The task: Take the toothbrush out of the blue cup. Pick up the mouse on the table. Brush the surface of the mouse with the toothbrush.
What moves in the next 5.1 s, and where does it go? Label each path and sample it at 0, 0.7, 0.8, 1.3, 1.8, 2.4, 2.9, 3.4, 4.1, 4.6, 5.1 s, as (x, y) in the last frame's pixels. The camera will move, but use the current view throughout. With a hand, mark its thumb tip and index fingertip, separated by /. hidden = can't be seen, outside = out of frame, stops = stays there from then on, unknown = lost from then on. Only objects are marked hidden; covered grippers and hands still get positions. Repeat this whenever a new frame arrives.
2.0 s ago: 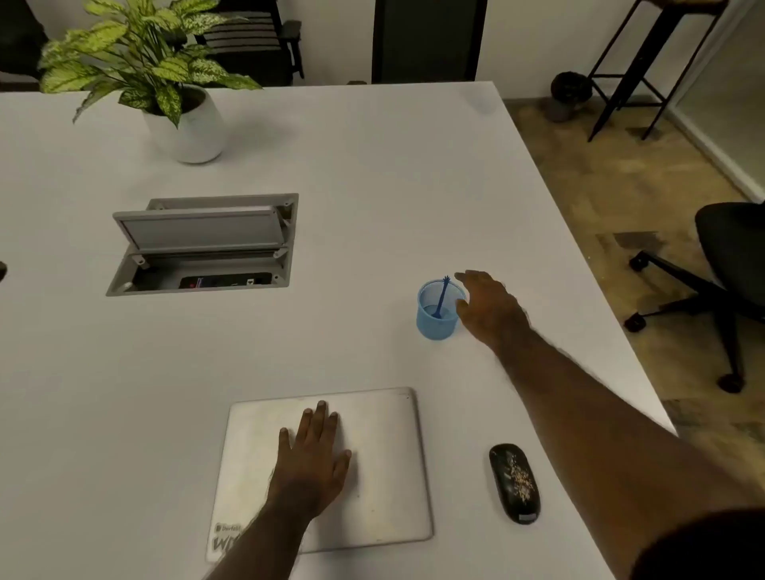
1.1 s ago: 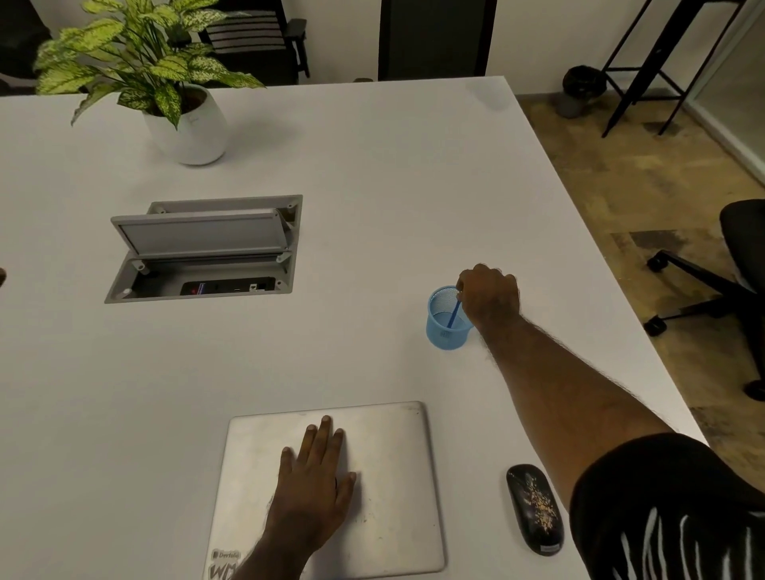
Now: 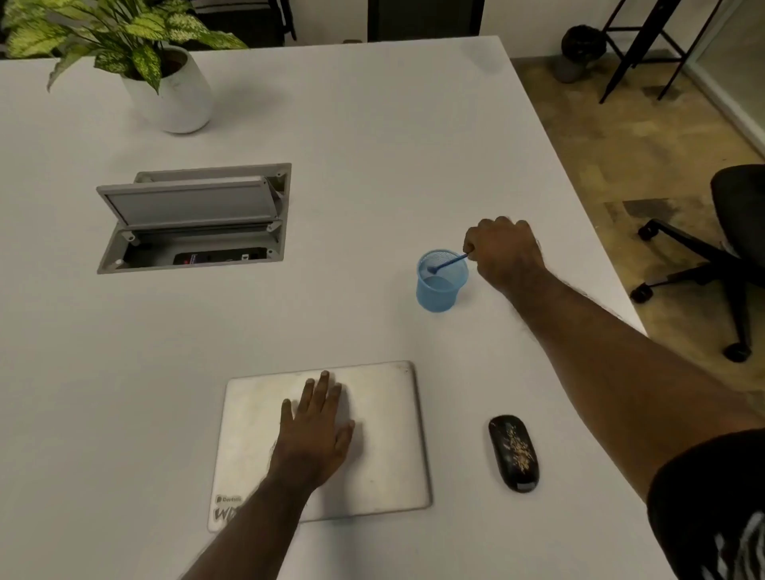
small blue brush with white bristles: (453, 261) (560, 428) (559, 435) (535, 424) (543, 421) (563, 438) (658, 569) outside outside outside outside
black computer mouse: (514, 453) (514, 453) (514, 453) (516, 454) (523, 452) (533, 470) (573, 567) outside outside outside outside
left hand: (350, 420)/(335, 382) (458, 464)/(456, 435) (478, 468)/(474, 441) (494, 451)/(501, 451) (504, 451)/(504, 443) (515, 467)/(518, 458) (553, 557)/(569, 551) outside outside outside outside
right hand: (482, 246)/(473, 249) (572, 454)/(560, 452) (565, 458)/(555, 453) (548, 450)/(535, 448) (559, 451)/(545, 445) (582, 470)/(563, 460) outside outside outside outside outside

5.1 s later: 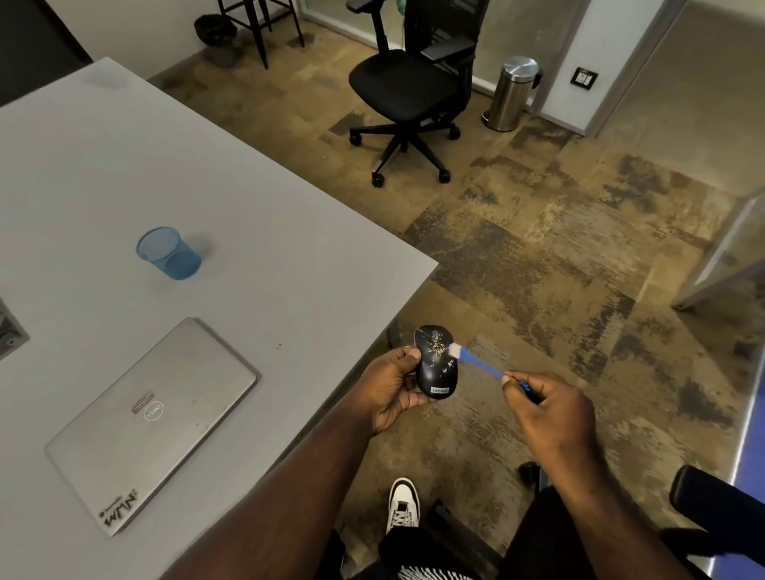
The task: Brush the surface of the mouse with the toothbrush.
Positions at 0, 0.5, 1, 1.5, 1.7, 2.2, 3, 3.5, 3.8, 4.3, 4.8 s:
small blue brush with white bristles: (491, 370) (504, 362) (504, 366) (493, 363) (483, 356) (496, 340) (509, 338) (501, 357) (509, 358) (495, 372) (520, 340)
black computer mouse: (435, 361) (439, 363) (436, 355) (437, 355) (442, 359) (449, 365) (454, 376) stops
left hand: (419, 355)/(435, 356) (423, 357)/(438, 357) (420, 350)/(434, 350) (420, 350)/(436, 351) (425, 353)/(442, 353) (434, 357)/(447, 356) (441, 366)/(456, 365) stops
right hand: (506, 381)/(502, 373) (518, 374)/(518, 365) (524, 381)/(519, 370) (513, 372)/(508, 364) (505, 365)/(498, 356) (515, 344)/(509, 339) (527, 338)/(520, 341) (524, 357)/(514, 359) (530, 367)/(524, 357) (513, 386)/(501, 368) (537, 347)/(533, 342)

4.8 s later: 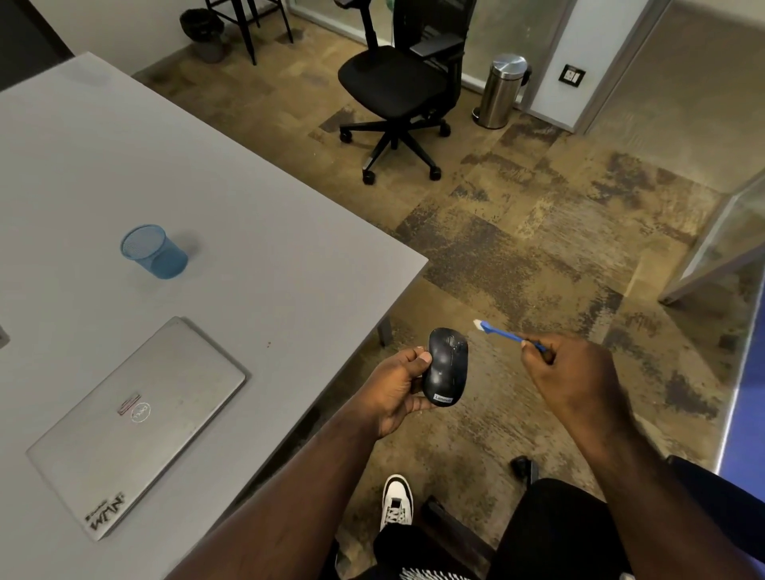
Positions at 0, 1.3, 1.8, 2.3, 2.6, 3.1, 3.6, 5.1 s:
small blue brush with white bristles: (508, 335) (513, 335) (477, 331) (488, 333) (477, 352) (490, 340) (514, 332) (485, 350)
black computer mouse: (445, 367) (445, 368) (440, 366) (447, 363) (447, 361) (447, 364) (452, 361) (433, 346)
left hand: (430, 360)/(443, 359) (428, 362)/(443, 359) (428, 353)/(443, 352) (438, 378)/(453, 353) (442, 377)/(452, 347) (441, 381)/(449, 347) (448, 385)/(449, 348) (422, 353)/(434, 334)
right hand: (525, 342)/(521, 337) (532, 338)/(528, 333) (496, 334)/(487, 324) (506, 338)/(498, 327) (498, 354)/(489, 347) (512, 342)/(505, 336) (534, 331)/(526, 332) (504, 362)/(497, 348)

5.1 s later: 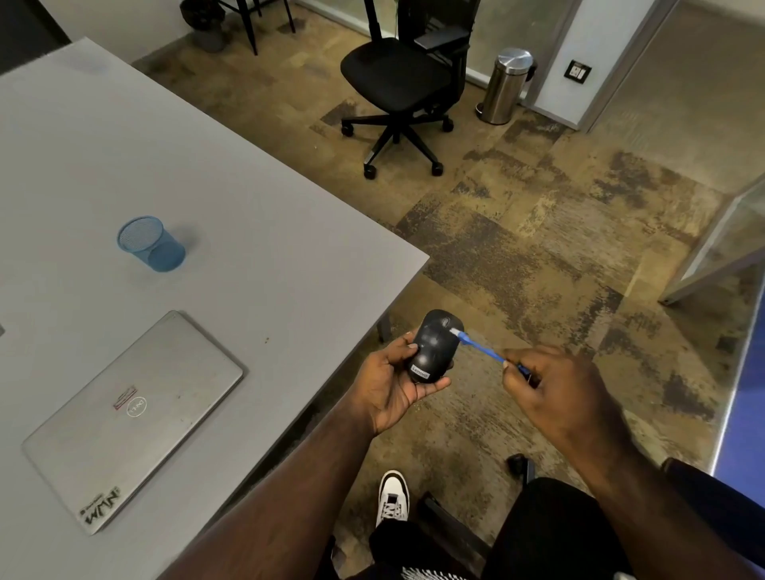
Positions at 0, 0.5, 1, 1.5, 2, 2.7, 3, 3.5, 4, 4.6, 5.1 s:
small blue brush with white bristles: (486, 350) (502, 336) (471, 373) (488, 343) (518, 334) (519, 328) (498, 336) (512, 320) (485, 348) (487, 358) (497, 352)
black computer mouse: (434, 346) (436, 347) (442, 350) (451, 359) (449, 356) (443, 351) (437, 347) (436, 345) (431, 339) (435, 343) (437, 348)
left hand: (423, 352)/(435, 333) (427, 354)/(438, 336) (429, 366)/(440, 338) (436, 372)/(451, 345) (432, 369)/(446, 341) (436, 360)/(444, 338) (431, 347)/(441, 341) (419, 340)/(439, 343) (415, 336)/(436, 338) (419, 341)/(440, 344) (427, 348)/(442, 347)
right hand: (506, 363)/(499, 349) (524, 351)/(516, 337) (494, 378)/(482, 368) (511, 346)/(501, 343) (539, 334)/(529, 331) (538, 329)/(530, 324) (524, 338)/(510, 333) (538, 331)/(527, 318) (515, 359)/(503, 346) (516, 366)/(502, 354) (523, 362)/(516, 357)

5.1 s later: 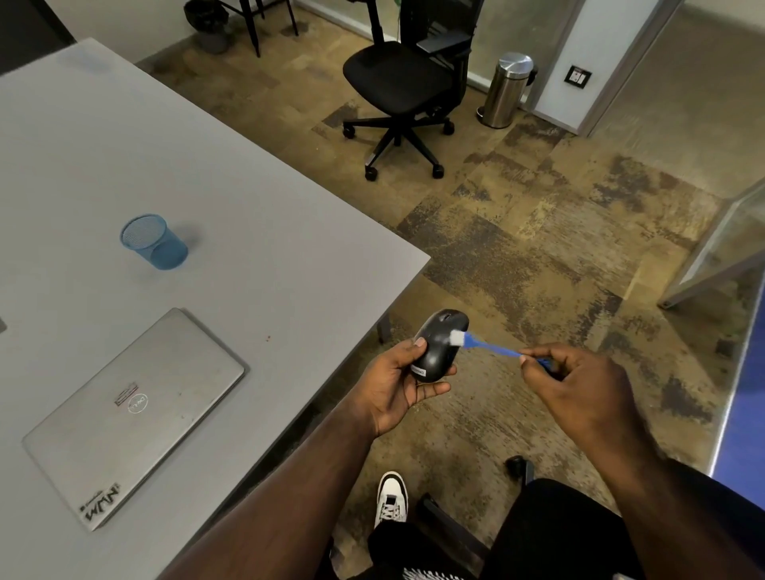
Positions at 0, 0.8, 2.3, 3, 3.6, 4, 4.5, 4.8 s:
small blue brush with white bristles: (498, 349) (486, 332) (479, 332) (512, 336) (495, 326) (501, 321) (487, 343) (498, 331)
left hand: (429, 345)/(443, 345) (447, 367)/(442, 325) (451, 376)/(445, 338) (451, 372)/(441, 328) (449, 369)/(443, 332) (447, 369)/(438, 324) (452, 369)/(442, 325) (454, 370)/(442, 326)
right hand: (524, 360)/(517, 355) (510, 334)/(504, 339) (500, 335)/(492, 339) (535, 337)/(528, 337) (518, 331)/(510, 333) (528, 319)/(521, 330) (512, 339)/(506, 351) (522, 330)/(518, 342)

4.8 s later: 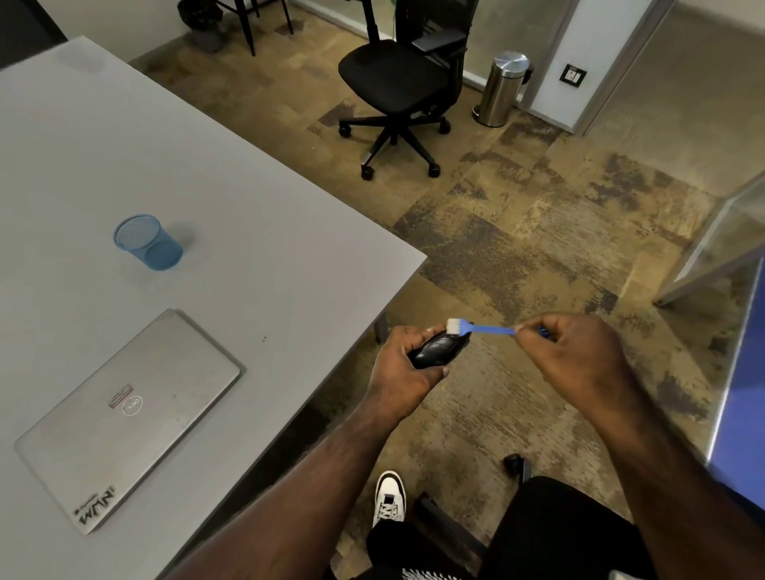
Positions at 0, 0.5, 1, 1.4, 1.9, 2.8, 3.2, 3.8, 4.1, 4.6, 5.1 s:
small blue brush with white bristles: (494, 330) (512, 318) (481, 345) (494, 325) (480, 339) (513, 317) (528, 312) (516, 316) (506, 319) (498, 344) (496, 326)
black computer mouse: (439, 348) (435, 338) (436, 332) (453, 349) (453, 343) (445, 336) stops
left hand: (450, 369)/(439, 325) (437, 350)/(431, 324) (427, 341)/(436, 329) (457, 372)/(450, 335) (460, 368)/(449, 332) (441, 354)/(440, 330) (441, 354)/(442, 332) (441, 356)/(443, 333) stops
right hand: (518, 329)/(514, 341) (539, 322)/(531, 329) (508, 352)/(498, 347) (515, 331)/(508, 329) (505, 335)/(500, 347) (542, 319)/(531, 326) (554, 313)/(541, 317) (544, 318)/(534, 333) (532, 321)/(518, 336) (528, 339)/(513, 347) (527, 327)/(513, 337)

